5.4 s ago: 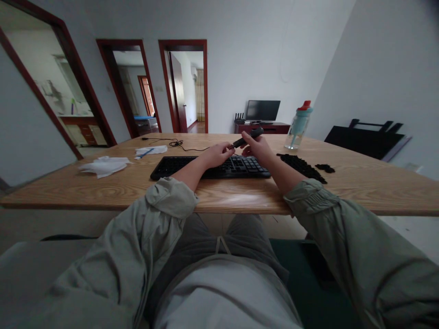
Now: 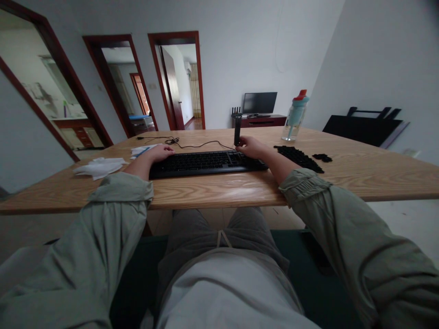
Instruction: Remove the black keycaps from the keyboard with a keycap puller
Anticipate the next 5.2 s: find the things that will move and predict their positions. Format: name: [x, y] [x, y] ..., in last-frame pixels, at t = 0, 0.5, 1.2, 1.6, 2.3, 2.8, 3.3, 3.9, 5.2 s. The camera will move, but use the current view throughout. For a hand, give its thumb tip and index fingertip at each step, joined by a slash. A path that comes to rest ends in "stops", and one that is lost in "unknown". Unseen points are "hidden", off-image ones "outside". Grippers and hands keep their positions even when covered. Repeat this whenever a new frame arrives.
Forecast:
left hand: [176, 154]/[174, 154] [175, 153]/[174, 154] [238, 141]/[233, 139] [238, 143]/[237, 143] [239, 148]/[238, 149] [238, 146]/[236, 147] stops
right hand: [236, 148]/[234, 146] [235, 150]/[233, 147] [236, 149]/[233, 147] [236, 145]/[232, 144] [238, 137]/[234, 139] [241, 148]/[237, 150] [237, 144]/[235, 147] [233, 140]/[231, 142] [236, 144]/[237, 148]

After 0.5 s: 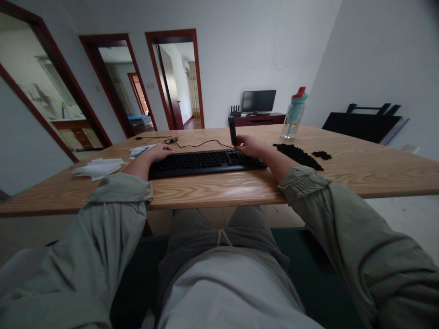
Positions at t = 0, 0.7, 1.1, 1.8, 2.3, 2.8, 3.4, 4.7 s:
left hand: [175, 153]/[173, 154] [237, 139]/[233, 138] [237, 141]/[236, 142] [239, 147]/[237, 148] [237, 145]/[235, 145] stops
right hand: [235, 149]/[232, 146] [236, 148]/[233, 146] [235, 143]/[231, 143] [237, 136]/[233, 137] [241, 147]/[236, 149] [236, 142]/[234, 146] [232, 139]/[230, 141] [235, 142]/[237, 147]

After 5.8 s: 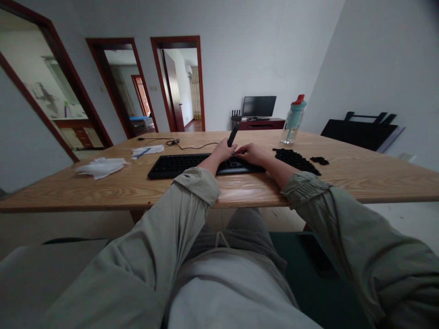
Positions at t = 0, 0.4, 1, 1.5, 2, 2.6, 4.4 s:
black keycap puller: [233, 136] [233, 137] [234, 138] [218, 130] [208, 127] [187, 120] [209, 132]
black keycap: hidden hidden hidden [236, 150] [233, 148] hidden [322, 164]
left hand: [236, 144]/[234, 145] [235, 145]/[233, 143] [234, 146]/[232, 147] [229, 138]/[225, 142] [217, 133]/[216, 135] [197, 122]/[197, 126] [210, 138]/[210, 139]
right hand: [235, 155]/[234, 155] [236, 156]/[234, 156] [235, 156]/[231, 155] [234, 154]/[229, 150] [235, 151]/[227, 142] [305, 128]/[307, 123] unknown

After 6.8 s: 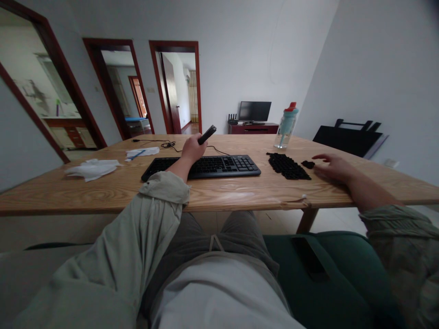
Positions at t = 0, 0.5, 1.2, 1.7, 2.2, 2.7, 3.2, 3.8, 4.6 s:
black keycap puller: [206, 136] [207, 136] [217, 140] [224, 142] [241, 143] [241, 144] [237, 145] [241, 146] [243, 144]
left hand: [206, 142]/[206, 143] [206, 142]/[206, 144] [217, 146]/[216, 148] [214, 154]/[212, 149] [170, 156]/[169, 155] [175, 157]/[174, 157] stops
right hand: [313, 166]/[312, 160] [298, 161]/[296, 159] [281, 144]/[277, 140] [222, 139]/[225, 142] [242, 135]/[244, 140] [241, 136]/[244, 141] [233, 141]/[238, 143] [239, 142]/[242, 142] [240, 143]/[240, 144]

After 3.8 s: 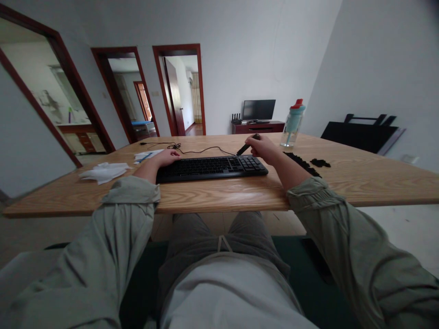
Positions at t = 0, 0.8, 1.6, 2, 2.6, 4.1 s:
black keycap puller: [247, 145] [249, 143] [238, 140] [233, 139] [232, 136] [211, 130]
left hand: [181, 159]/[179, 160] [181, 160]/[180, 160] [182, 159]/[181, 160] [183, 159]/[182, 160] [238, 143]/[235, 142] [216, 125]/[218, 133]
right hand: [244, 142]/[248, 142] [245, 143]/[246, 144] [232, 151]/[233, 152] [229, 151]/[230, 154] [231, 153]/[228, 152] [229, 158]/[230, 160]

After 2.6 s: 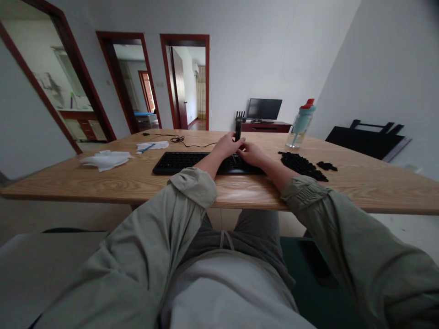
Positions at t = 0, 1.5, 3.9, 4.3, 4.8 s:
black keycap puller: [238, 132] [217, 124] [209, 127] stops
left hand: [244, 139]/[240, 139] [223, 119]/[224, 128] [213, 128]/[211, 130] [213, 129]/[210, 134] [214, 130]/[210, 136]
right hand: [235, 150]/[232, 148] [233, 154]/[233, 157] [336, 160]/[335, 158] [331, 169]/[333, 168] [334, 173]/[335, 173]

